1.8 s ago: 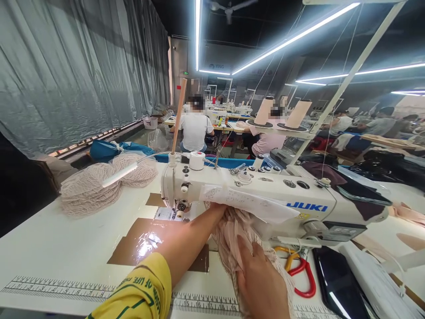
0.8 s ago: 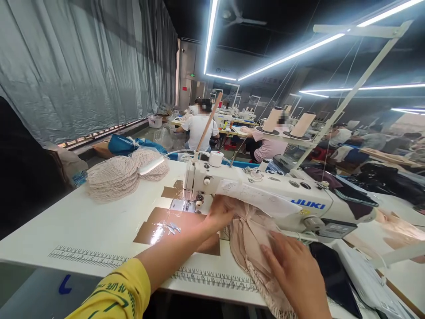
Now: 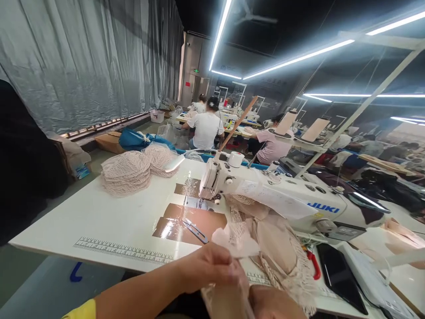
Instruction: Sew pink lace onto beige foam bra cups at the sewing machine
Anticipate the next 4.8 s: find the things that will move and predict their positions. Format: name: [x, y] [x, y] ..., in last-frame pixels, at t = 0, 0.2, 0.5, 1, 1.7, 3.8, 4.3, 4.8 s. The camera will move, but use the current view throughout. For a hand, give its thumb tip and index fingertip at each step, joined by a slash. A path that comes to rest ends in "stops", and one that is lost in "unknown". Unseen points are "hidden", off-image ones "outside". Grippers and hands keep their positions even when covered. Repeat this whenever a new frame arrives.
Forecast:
pink lace bra cup: [236, 241] [188, 255] [115, 196] [128, 189] [162, 198] hidden hidden outside
pink lace bra cup: [226, 300] [178, 298] [95, 250] [125, 245] [133, 252] hidden hidden [107, 212]
metal thread snips: [195, 231] [195, 231] [185, 225] [189, 216] [158, 210] [232, 231] stops
left hand: [235, 270]/[243, 289] [152, 278]/[151, 310] [106, 209]/[120, 207] [137, 201]/[147, 201] [159, 228]/[163, 221] unknown

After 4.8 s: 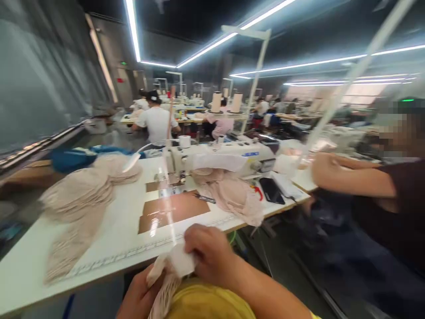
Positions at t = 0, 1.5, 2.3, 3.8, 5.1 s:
pink lace bra cup: [169, 279] [163, 228] [166, 214] [154, 225] hidden
right hand: [187, 257]/[184, 259] [174, 220]/[173, 231] [184, 207]/[181, 209] [161, 218]/[166, 227] [180, 194]/[182, 199]

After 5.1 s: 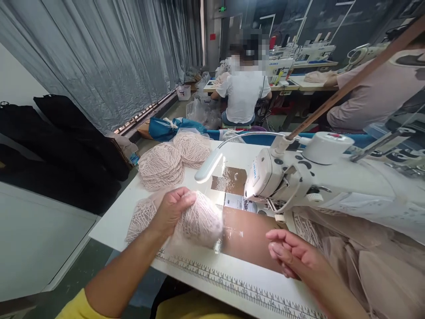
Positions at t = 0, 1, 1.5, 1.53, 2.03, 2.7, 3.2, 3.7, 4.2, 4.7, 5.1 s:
pink lace bra cup: hidden [227, 224] [226, 211] [226, 211] [225, 205] [208, 212] [208, 212] [180, 211] [169, 213] stops
pink lace bra cup: [142, 218] [142, 218] [142, 218] [142, 218] [142, 218] [149, 207] [212, 286] [225, 280] [237, 275] [246, 317] [238, 297]
right hand: [268, 240]/[263, 239] [259, 226]/[244, 213] [260, 225]/[244, 214] [260, 226]/[244, 214] [258, 223]/[245, 212] [250, 226]/[244, 219] [231, 273]/[217, 247] unknown

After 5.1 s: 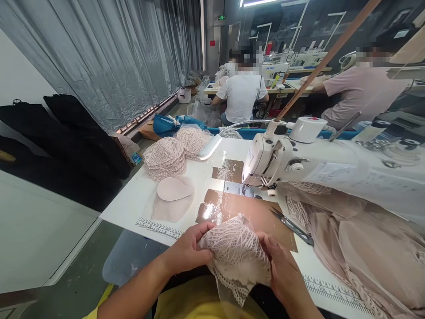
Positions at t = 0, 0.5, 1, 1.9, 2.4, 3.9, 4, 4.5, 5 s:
pink lace bra cup: [236, 255] [239, 253] [233, 255] [238, 247] [238, 247] [225, 206] [225, 206] [225, 194] [224, 189]
left hand: [216, 260]/[225, 236] [229, 265]/[243, 247] [225, 259]/[227, 225] [237, 225]/[223, 231] [242, 231]/[235, 234] [241, 199]/[240, 204] [241, 200]/[242, 201] [238, 196]/[244, 193] [235, 194]/[240, 187]
right hand: [258, 233]/[251, 246] [250, 236]/[254, 243] [235, 240]/[236, 239] [243, 221]/[246, 232] [245, 222]/[244, 231] [257, 213]/[242, 206] [258, 212]/[242, 204] [258, 209]/[242, 199] [258, 210]/[242, 199]

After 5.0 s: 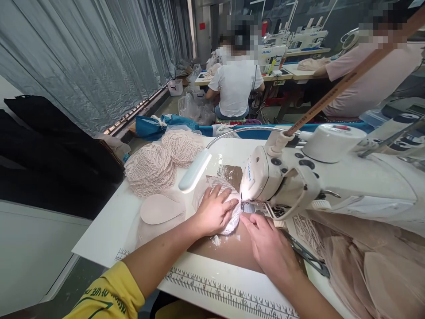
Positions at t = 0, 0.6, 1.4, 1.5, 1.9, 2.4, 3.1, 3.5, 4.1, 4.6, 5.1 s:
pink lace bra cup: [219, 206] [216, 260] [224, 250] [224, 249] [220, 234] [217, 230] [218, 229] [218, 229] [216, 229] [216, 220] [216, 205]
left hand: [232, 212]/[238, 201] [223, 221]/[233, 216] [236, 230]/[242, 216] [236, 230]/[242, 214] [229, 222]/[241, 210] [233, 236]/[226, 238] [233, 245]/[241, 243] [234, 246]/[244, 243] [231, 244]/[244, 232] [228, 234]/[242, 224] [235, 221]/[242, 218]
right hand: [259, 231]/[241, 216] [250, 241]/[235, 237] [257, 228]/[241, 218] [257, 228]/[242, 217] [254, 226]/[242, 218] [265, 243]/[252, 239] [262, 265]/[244, 251] [264, 267]/[244, 250] [263, 253]/[247, 244] [260, 246]/[244, 243] [254, 230]/[239, 218]

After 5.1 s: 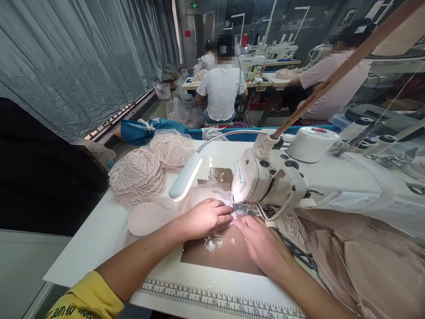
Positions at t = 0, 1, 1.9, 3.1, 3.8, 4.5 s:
pink lace bra cup: [209, 209] [208, 206] [213, 238] [214, 215] [212, 209] [212, 210]
left hand: [228, 224]/[235, 220] [221, 216]/[226, 208] [228, 236]/[233, 222] [226, 223]/[235, 216] [227, 224]/[233, 214] [226, 227]/[231, 223]
right hand: [247, 231]/[232, 221] [247, 224]/[234, 215] [248, 228]/[234, 219] [248, 224]/[234, 214] [246, 223]/[236, 213] [248, 229]/[232, 223]

